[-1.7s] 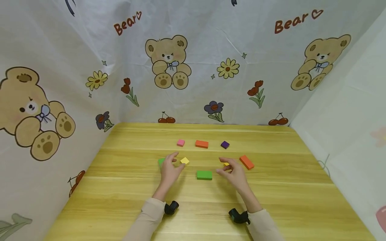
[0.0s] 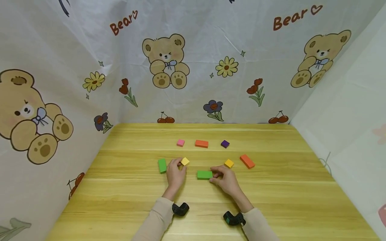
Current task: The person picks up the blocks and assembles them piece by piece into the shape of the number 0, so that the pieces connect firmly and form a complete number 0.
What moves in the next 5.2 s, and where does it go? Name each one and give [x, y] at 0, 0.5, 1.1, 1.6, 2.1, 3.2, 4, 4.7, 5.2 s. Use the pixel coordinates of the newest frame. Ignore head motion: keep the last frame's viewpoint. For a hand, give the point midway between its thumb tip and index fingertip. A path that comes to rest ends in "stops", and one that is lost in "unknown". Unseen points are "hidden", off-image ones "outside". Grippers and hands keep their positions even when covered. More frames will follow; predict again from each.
pale yellow square block: [185, 161] [186, 162] [187, 168] [186, 177] [186, 184] [190, 191] stops
green rectangular block: [204, 175] [204, 176] [206, 177] [208, 185] [206, 193] [206, 197] stops
left hand: [186, 163] [187, 164] [188, 170] [188, 179] [187, 186] [192, 194] stops
right hand: [213, 176] [212, 177] [214, 179] [216, 187] [214, 195] [213, 199] [213, 199] [217, 193] [232, 169]

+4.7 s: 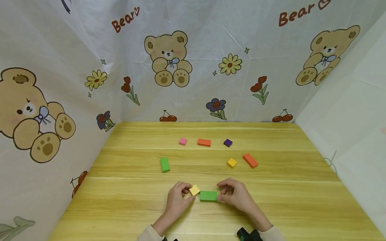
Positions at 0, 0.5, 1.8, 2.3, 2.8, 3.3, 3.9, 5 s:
orange-yellow square block: [232, 163] [232, 163] [231, 163] [233, 171] [228, 182] [225, 187] [223, 190] [222, 191]
right hand: [220, 193] [235, 168] [236, 165] [237, 173] [232, 184] [229, 190] [226, 193] [225, 193]

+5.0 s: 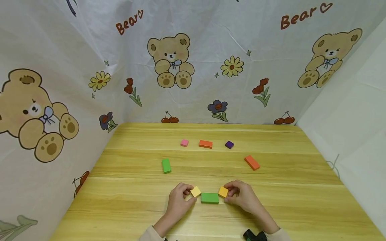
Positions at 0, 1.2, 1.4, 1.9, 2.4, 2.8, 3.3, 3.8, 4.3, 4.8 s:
red-orange rectangular block: [252, 163] [252, 163] [251, 162] [251, 162] [251, 162] [249, 163] [237, 166] [228, 171] [225, 176] [224, 177]
right hand: [227, 195] [257, 158] [257, 159] [256, 162] [256, 164] [254, 163] [241, 166] [232, 172] [229, 177] [228, 179]

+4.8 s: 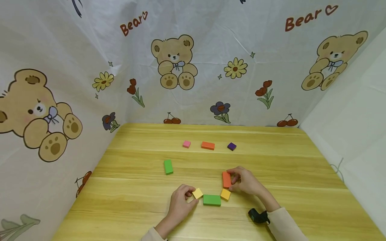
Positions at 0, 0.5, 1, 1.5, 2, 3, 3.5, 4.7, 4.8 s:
left hand: [199, 197] [200, 197] [199, 197] [200, 197] [200, 197] [200, 197] [188, 180] [169, 167] [169, 167]

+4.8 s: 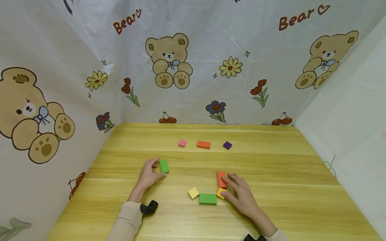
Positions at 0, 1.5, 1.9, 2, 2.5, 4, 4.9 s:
green rectangular block: [164, 166] [181, 170] [187, 175] [189, 176] [190, 178] stops
left hand: [165, 167] [182, 171] [189, 175] [190, 176] [192, 179] [190, 180] [195, 184]

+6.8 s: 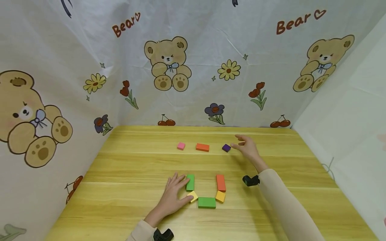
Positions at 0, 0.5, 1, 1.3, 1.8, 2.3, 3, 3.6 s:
purple square block: [226, 148] [226, 148] [226, 148] [227, 148] [227, 148] [224, 151] [220, 163] [218, 168]
right hand: [237, 140] [233, 145] [231, 148] [231, 149] [231, 149] [228, 152] [224, 163] [223, 168]

